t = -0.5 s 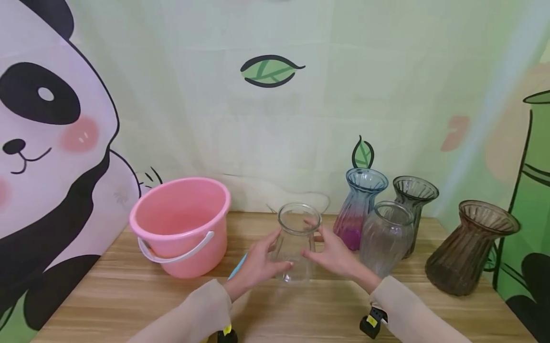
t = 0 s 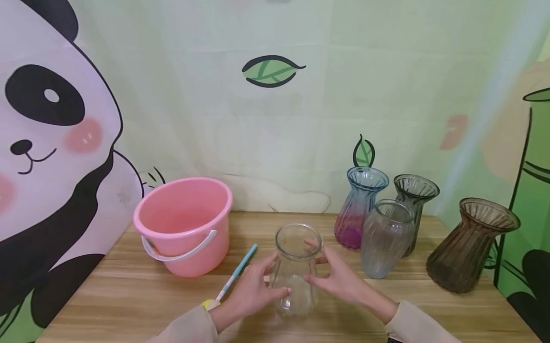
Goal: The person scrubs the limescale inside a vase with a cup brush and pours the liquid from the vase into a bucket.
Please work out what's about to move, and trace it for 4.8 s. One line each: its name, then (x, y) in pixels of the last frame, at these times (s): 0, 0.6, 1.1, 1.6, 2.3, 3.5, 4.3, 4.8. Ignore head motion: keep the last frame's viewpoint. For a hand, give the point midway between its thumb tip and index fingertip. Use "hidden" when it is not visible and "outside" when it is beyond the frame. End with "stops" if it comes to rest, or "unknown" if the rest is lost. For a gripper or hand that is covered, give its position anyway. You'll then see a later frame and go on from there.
clear glass vase with a wide base: (296, 272) (295, 284) stops
cup brush with yellow sponge head and teal handle: (226, 288) (226, 288) (226, 288) (226, 288) hidden (217, 220) (243, 216) (262, 220)
left hand: (282, 261) (283, 270) (266, 263) (261, 241) (255, 243) (195, 163) (174, 169) (224, 167)
right hand: (299, 252) (300, 264) (297, 268) (298, 273) stops

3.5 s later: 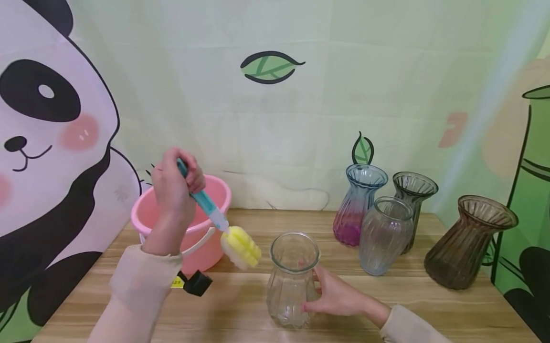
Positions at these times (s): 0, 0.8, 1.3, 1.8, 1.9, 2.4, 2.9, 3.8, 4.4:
cup brush with yellow sponge head and teal handle: (216, 218) (241, 214) (261, 218) (292, 258) (294, 263) (296, 264) (293, 260) (294, 258) (293, 267)
left hand: (193, 160) (172, 166) (222, 164) (288, 202) (290, 207) (294, 210) (290, 202) (294, 201) (292, 213)

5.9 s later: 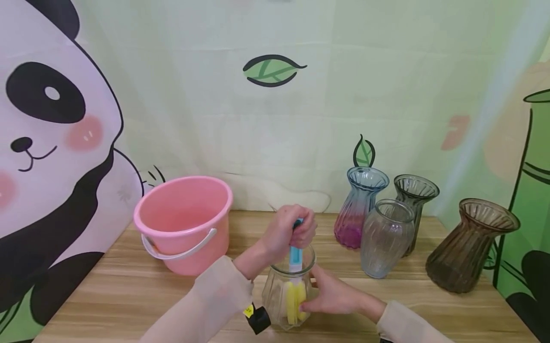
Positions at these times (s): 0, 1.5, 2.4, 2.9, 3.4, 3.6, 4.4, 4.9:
cup brush with yellow sponge head and teal handle: (296, 270) (294, 246) (295, 268) (292, 234) (292, 242) (293, 255) (294, 268) (291, 237)
left hand: (297, 218) (292, 193) (297, 214) (294, 175) (291, 183) (292, 200) (295, 214) (289, 180)

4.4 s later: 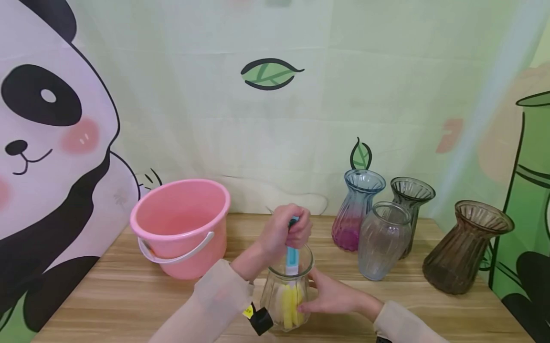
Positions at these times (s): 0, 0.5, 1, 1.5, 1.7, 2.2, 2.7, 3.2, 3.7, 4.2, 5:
cup brush with yellow sponge head and teal handle: (292, 271) (289, 239) (292, 249) (294, 271) (295, 270) (290, 241) (290, 244) (290, 271) (290, 273) (283, 247) (252, 226)
left hand: (293, 216) (287, 182) (292, 193) (296, 217) (294, 215) (287, 181) (287, 185) (289, 217) (291, 218) (269, 190) (205, 172)

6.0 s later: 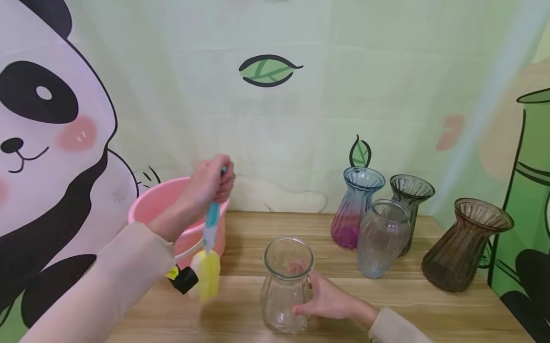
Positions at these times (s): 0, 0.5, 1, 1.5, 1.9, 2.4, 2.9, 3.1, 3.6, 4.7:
clear glass vase with a wide base: (286, 286) (287, 286) (286, 286) (287, 286) (286, 286) (285, 285) (283, 259) (281, 241) (266, 198) (242, 168)
cup brush with yellow sponge head and teal handle: (210, 236) (229, 260) (218, 274) (210, 284) stops
left hand: (226, 173) (269, 214) (262, 230) (260, 245) (263, 239) (246, 227) (158, 211) (140, 210) stops
right hand: (286, 279) (286, 275) (287, 275) (287, 277) (284, 277) (283, 275) (283, 251) (281, 237) (268, 199) (245, 169)

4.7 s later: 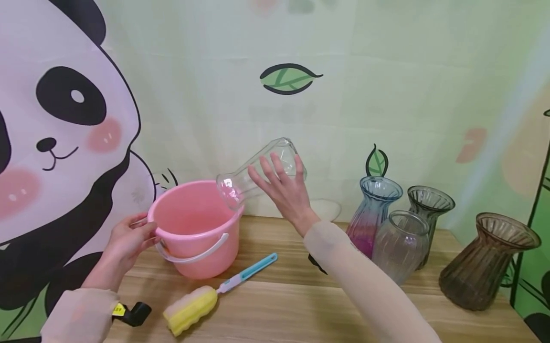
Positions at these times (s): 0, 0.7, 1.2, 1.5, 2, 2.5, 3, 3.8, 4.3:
clear glass vase with a wide base: (260, 172) (276, 188) (289, 220) (296, 233) (307, 241) (307, 233) (296, 220) (283, 215) (284, 215)
left hand: (159, 213) (156, 208) (268, 226) (289, 222) (303, 228) (301, 221) (289, 211) (276, 216) (282, 245)
right hand: (262, 174) (278, 191) (291, 218) (295, 228) (304, 236) (305, 228) (312, 241) (315, 251) (353, 229)

